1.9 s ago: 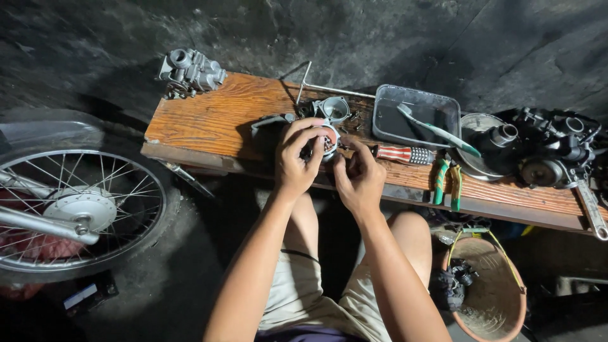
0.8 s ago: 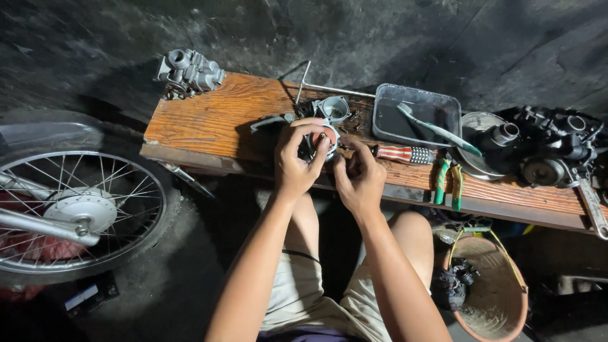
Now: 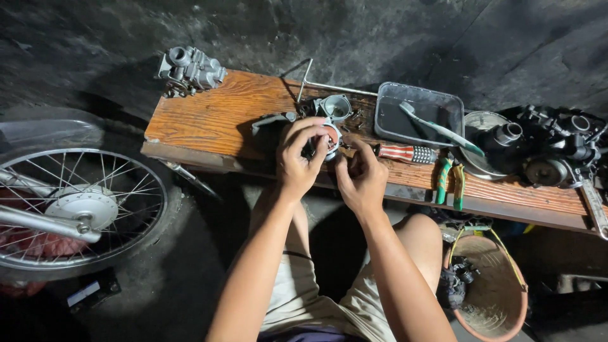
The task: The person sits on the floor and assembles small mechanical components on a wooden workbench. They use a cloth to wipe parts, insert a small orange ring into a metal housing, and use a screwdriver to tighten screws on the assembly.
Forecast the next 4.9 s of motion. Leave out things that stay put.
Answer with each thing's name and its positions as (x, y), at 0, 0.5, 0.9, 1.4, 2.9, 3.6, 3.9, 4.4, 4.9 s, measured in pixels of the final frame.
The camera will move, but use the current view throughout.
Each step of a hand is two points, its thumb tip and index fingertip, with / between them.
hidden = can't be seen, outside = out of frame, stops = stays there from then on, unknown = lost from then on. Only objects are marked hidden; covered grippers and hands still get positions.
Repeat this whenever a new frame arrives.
left hand: (327, 134)/(326, 133) (328, 136)/(322, 136) (328, 135)/(321, 136) (332, 132)/(331, 135) (329, 141)/(327, 127) (337, 153)/(323, 124) (336, 154)/(323, 124) (332, 153)/(323, 124) (326, 154)/(323, 123)
right hand: (342, 159)/(345, 143) (337, 159)/(345, 138) (321, 161)/(344, 137) (320, 161)/(343, 135) (338, 160)/(347, 130) (349, 144)/(369, 128) (335, 136)/(351, 131) (328, 139)/(342, 135) (316, 139)/(333, 128)

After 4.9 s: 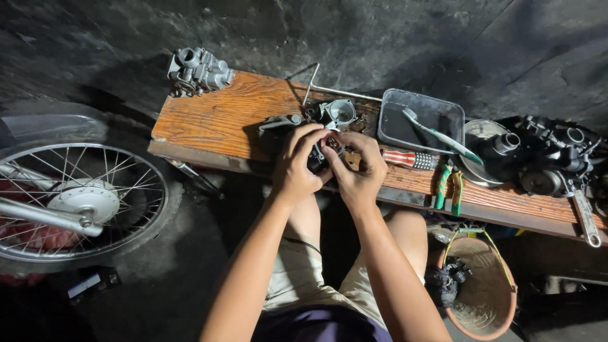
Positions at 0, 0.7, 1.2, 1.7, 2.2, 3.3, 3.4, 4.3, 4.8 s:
right hand: (322, 146)/(339, 135) (331, 145)/(340, 145) stops

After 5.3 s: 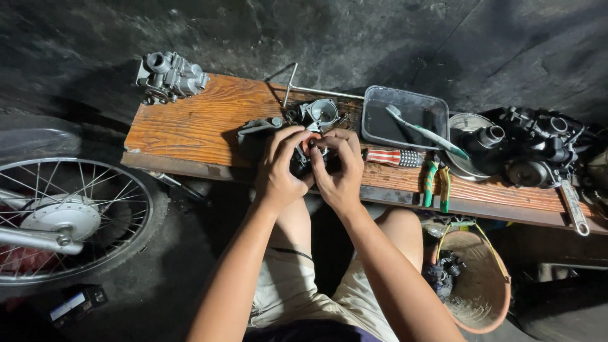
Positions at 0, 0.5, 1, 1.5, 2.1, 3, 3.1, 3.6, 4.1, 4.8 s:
left hand: (315, 160)/(311, 132) (316, 161)/(312, 133) (322, 149)/(317, 141) (326, 144)/(320, 146) (325, 147)/(321, 146) (313, 160)/(304, 129) (314, 159)/(304, 130) (314, 159)/(304, 130) (324, 172)/(287, 122) (303, 165)/(290, 129)
right hand: (314, 146)/(319, 143) (320, 149)/(324, 144) (343, 154)/(335, 136) (342, 153)/(334, 133) (345, 155)/(335, 136) (341, 147)/(329, 151) (340, 149)/(329, 153) (339, 150)/(326, 155) (368, 154)/(349, 162) (406, 163)/(391, 184)

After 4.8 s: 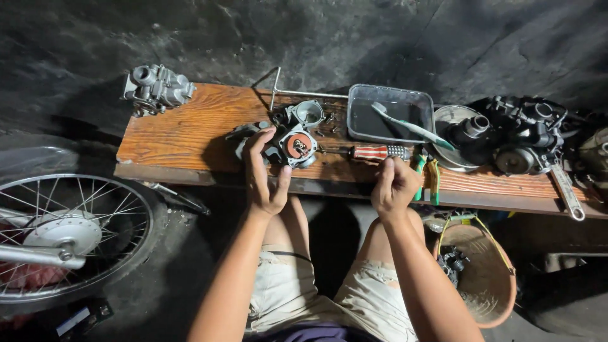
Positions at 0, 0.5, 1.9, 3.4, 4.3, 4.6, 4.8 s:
gray metal carburetor bowl cover: (308, 113) (307, 113) (208, 151) (216, 145) (252, 143) (242, 147) (230, 149)
left hand: (287, 165)/(273, 132) (312, 111)/(300, 98) (203, 152)/(209, 145) (225, 158)/(225, 127) (265, 161)/(258, 131) (250, 161)/(242, 131) (221, 151)/(215, 114)
right hand: (392, 158)/(380, 180) (392, 157)/(379, 176) (327, 171)/(314, 168) (256, 202)/(262, 169) (256, 203)/(263, 169) (257, 204)/(260, 167) (262, 204)/(259, 176)

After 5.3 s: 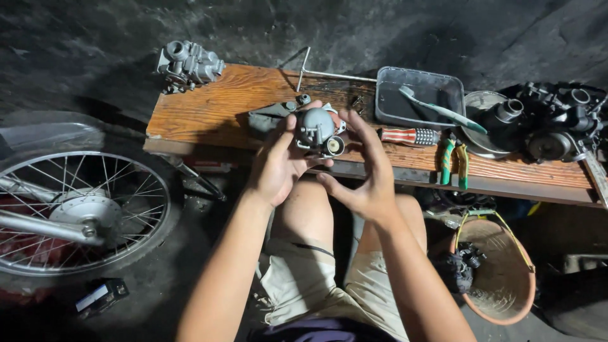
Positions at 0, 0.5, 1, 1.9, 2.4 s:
carburetor body with orange float: (333, 123) (333, 123) (333, 123) (318, 140) (317, 139)
gray metal carburetor bowl cover: (317, 130) (339, 120) (345, 125) (323, 126) (326, 126)
left hand: (292, 116)/(319, 104) (327, 94)/(342, 93) (285, 79)/(300, 79) (341, 148)/(322, 107) (337, 138)/(321, 108)
right hand: (315, 176)/(353, 111) (325, 157)/(358, 96) (326, 154)/(365, 107) (324, 150)/(337, 105) (348, 136)/(343, 120)

